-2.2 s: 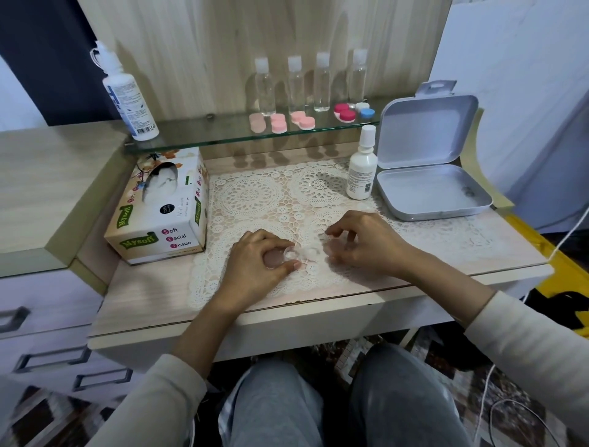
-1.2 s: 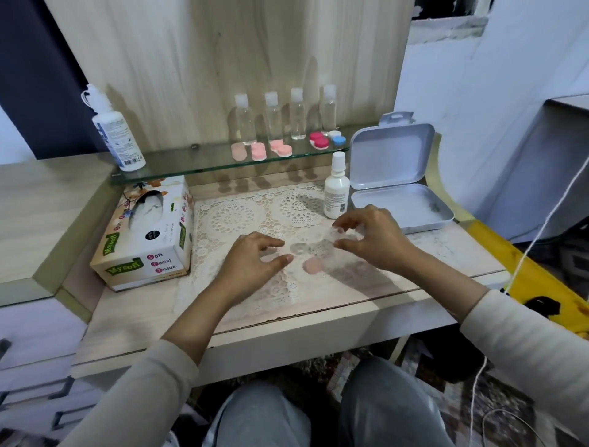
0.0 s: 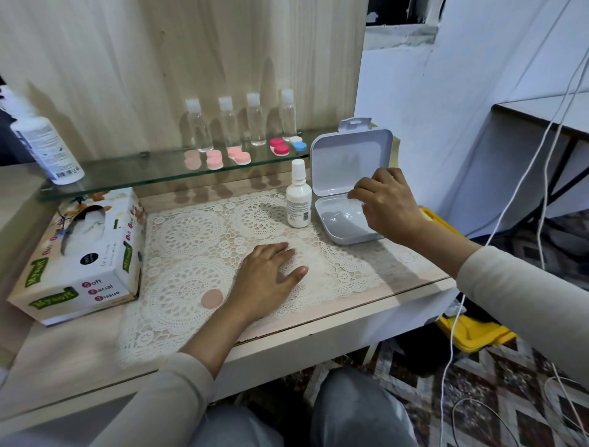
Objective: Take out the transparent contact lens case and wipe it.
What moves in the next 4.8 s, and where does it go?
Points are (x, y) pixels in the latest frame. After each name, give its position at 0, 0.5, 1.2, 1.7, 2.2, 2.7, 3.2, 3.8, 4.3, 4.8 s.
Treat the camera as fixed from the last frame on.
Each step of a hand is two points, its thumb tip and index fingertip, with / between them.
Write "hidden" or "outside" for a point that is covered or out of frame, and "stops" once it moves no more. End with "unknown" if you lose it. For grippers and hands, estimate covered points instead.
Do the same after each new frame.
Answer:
transparent contact lens case: (346, 216) (325, 219) (246, 285) (244, 287) (245, 287) (245, 287) (245, 287) (245, 287) hidden hidden
white facial tissue: (85, 232) (85, 232) (85, 232) (85, 232) (90, 228) (94, 225) (91, 227) (149, 205) (223, 288) (223, 288)
left hand: (304, 264)/(296, 242) (293, 260)/(284, 241) (218, 316)/(197, 271) (217, 304)/(196, 271) (107, 220)/(105, 208) (99, 235)/(95, 229) (80, 220)/(82, 216) (133, 188)/(129, 182) (218, 268)/(220, 267) (219, 276)/(209, 272)
right hand: (375, 199)/(354, 194) (335, 225)/(332, 206) (255, 285)/(252, 269) (248, 292)/(249, 270) (232, 240)/(221, 226) (235, 241)/(222, 228) (236, 244)/(223, 230) (200, 215)/(204, 210) (236, 278)/(233, 270) (232, 287)/(234, 280)

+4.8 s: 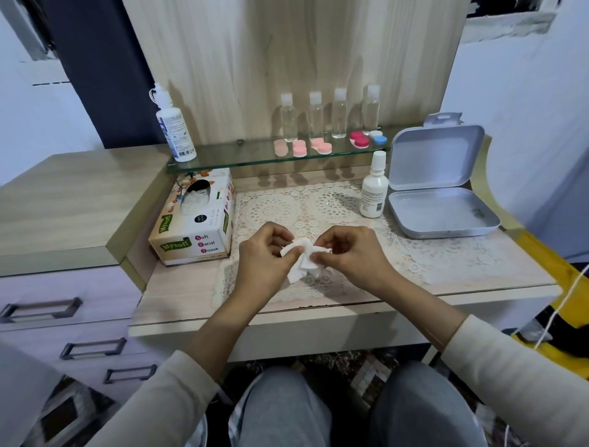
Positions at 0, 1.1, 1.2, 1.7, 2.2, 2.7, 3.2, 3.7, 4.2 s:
white facial tissue: (303, 257) (298, 260) (296, 259) (287, 259) (308, 256) (305, 259) (304, 259) stops
left hand: (300, 247)/(294, 241) (305, 253)/(301, 233) (302, 254)/(298, 231) (297, 254)/(295, 239) (310, 270)/(314, 258) (296, 264)/(304, 260) (302, 264)/(306, 264) (304, 266)/(309, 258) (299, 263)/(303, 259)
right hand: (310, 258)/(314, 251) (313, 246)/(313, 227) (315, 245)/(310, 232) (322, 262)/(318, 251) (325, 266)/(323, 253) (320, 262)/(322, 251) (321, 266)/(323, 251) (320, 262)/(324, 249) (320, 267)/(322, 252)

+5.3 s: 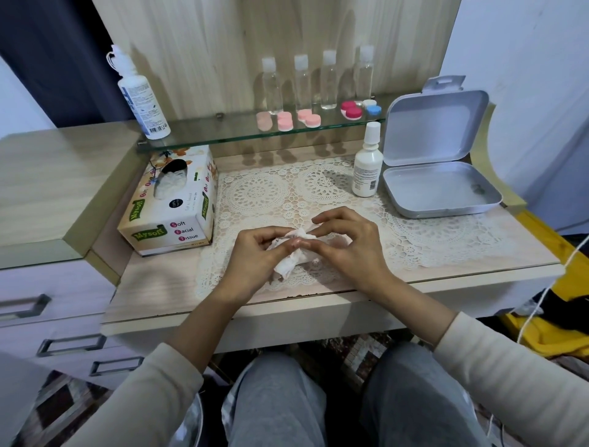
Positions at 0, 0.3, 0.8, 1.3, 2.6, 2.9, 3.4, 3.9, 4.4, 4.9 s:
transparent contact lens case: hidden hidden (298, 236) (301, 244) (299, 244) (301, 246) (306, 240) (315, 230) (320, 231) (324, 222)
white facial tissue: (296, 252) (303, 243) (330, 244) (324, 250) (322, 245) (324, 248) (330, 229) (311, 232) (308, 236) (292, 244)
left hand: (301, 238)/(302, 232) (296, 242)/(293, 223) (299, 249)/(297, 222) (303, 257)/(304, 232) (300, 256)/(303, 233) (300, 257)/(303, 233) (302, 241)/(306, 231) (297, 221)/(298, 220) (303, 226)/(303, 220) (293, 228)/(292, 216)
right hand: (299, 240)/(305, 232) (319, 229)/(321, 223) (326, 224)/(330, 213) (318, 226)/(326, 226) (316, 251)/(318, 238) (315, 254)/(319, 246) (317, 231)/(325, 210) (306, 235)/(317, 239) (307, 242)/(309, 217) (319, 223)/(321, 217)

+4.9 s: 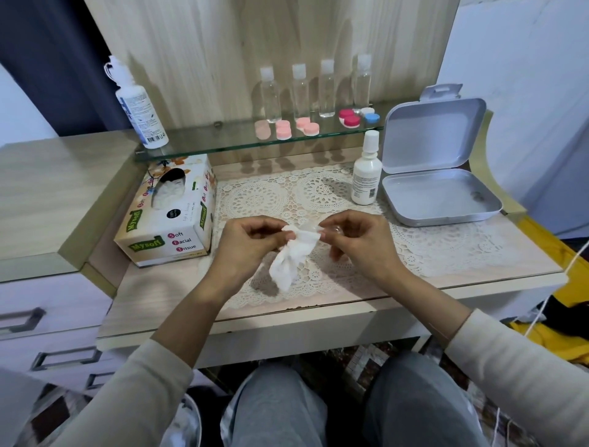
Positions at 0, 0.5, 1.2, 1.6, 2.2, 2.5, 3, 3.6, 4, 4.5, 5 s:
transparent contact lens case: (324, 232) (320, 235) (318, 232) (321, 234) (316, 239) (320, 236) (318, 233) (299, 221) (301, 241) stops
white facial tissue: (292, 254) (298, 260) (303, 262) (314, 261) (306, 268) (317, 255) (316, 263) (340, 243) (329, 247) (328, 247) (327, 253)
left hand: (292, 238)/(291, 226) (295, 244)/(297, 234) (298, 240)/(294, 219) (300, 241)/(300, 228) (301, 248)/(301, 234) (302, 238)/(301, 236) (307, 244)/(309, 224) (294, 232)/(293, 218) (300, 243)/(305, 229) stops
right hand: (318, 233)/(321, 227) (323, 237)/(313, 225) (324, 231)/(317, 223) (324, 238)/(319, 222) (324, 238)/(322, 223) (323, 239)/(322, 222) (316, 238)/(327, 237) (328, 231)/(337, 222) (315, 240)/(317, 221) (320, 229)/(323, 236) (313, 241)/(323, 234)

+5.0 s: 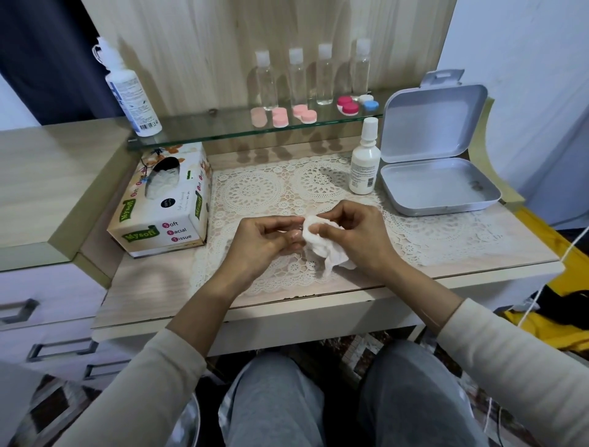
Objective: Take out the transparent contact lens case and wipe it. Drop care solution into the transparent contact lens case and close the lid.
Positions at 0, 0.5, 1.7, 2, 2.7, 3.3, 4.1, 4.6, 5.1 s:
white facial tissue: (325, 242) (338, 246) (300, 260) (178, 343) (122, 426) (120, 431) hidden hidden hidden
left hand: (300, 234)/(305, 219) (299, 243)/(298, 216) (242, 270)/(247, 253) (111, 367)/(115, 347) outside outside (65, 434)/(80, 410) (210, 274)/(215, 251) (284, 235)/(279, 217)
right hand: (310, 231)/(321, 224) (325, 234)/(321, 221) (305, 264)/(289, 248) (185, 343)/(166, 329) (118, 428)/(118, 416) (117, 434)/(129, 418) (92, 429)/(98, 408) (253, 271)/(249, 254) (359, 202)/(366, 186)

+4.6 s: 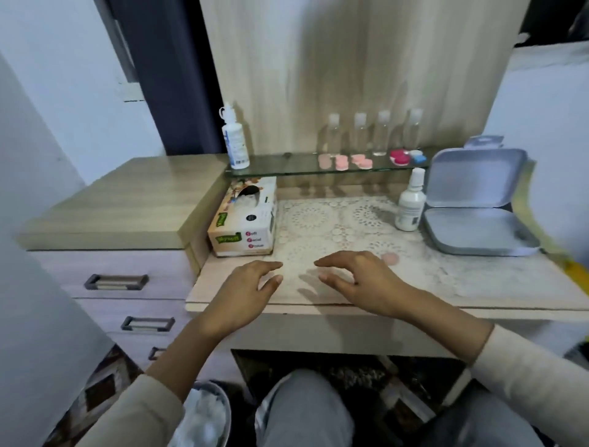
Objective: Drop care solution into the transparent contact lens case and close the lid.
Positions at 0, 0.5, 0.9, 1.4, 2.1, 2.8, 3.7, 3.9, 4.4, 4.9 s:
small white care solution bottle: (410, 207) (410, 207) (410, 207) (412, 207) (412, 207) (399, 217) (376, 239) (373, 237) (370, 241) (369, 239)
small white bottle cap: (418, 176) (418, 176) (418, 176) (418, 179) (410, 157) (317, 242) stops
left hand: (282, 271)/(285, 256) (339, 253)/(335, 239) (392, 200)/(390, 178) (413, 179)/(432, 166) (424, 159)/(414, 155) (321, 247)/(321, 233) (337, 268)/(330, 249) (339, 267)/(332, 251) stops
right hand: (317, 272)/(312, 261) (405, 234)/(412, 222) (410, 213)/(431, 199) (405, 211)/(420, 200) (399, 213)/(414, 202) (395, 238)/(397, 210) (394, 247)/(375, 224) (393, 243)/(373, 221) (392, 242)/(368, 224) (391, 242)/(368, 225)

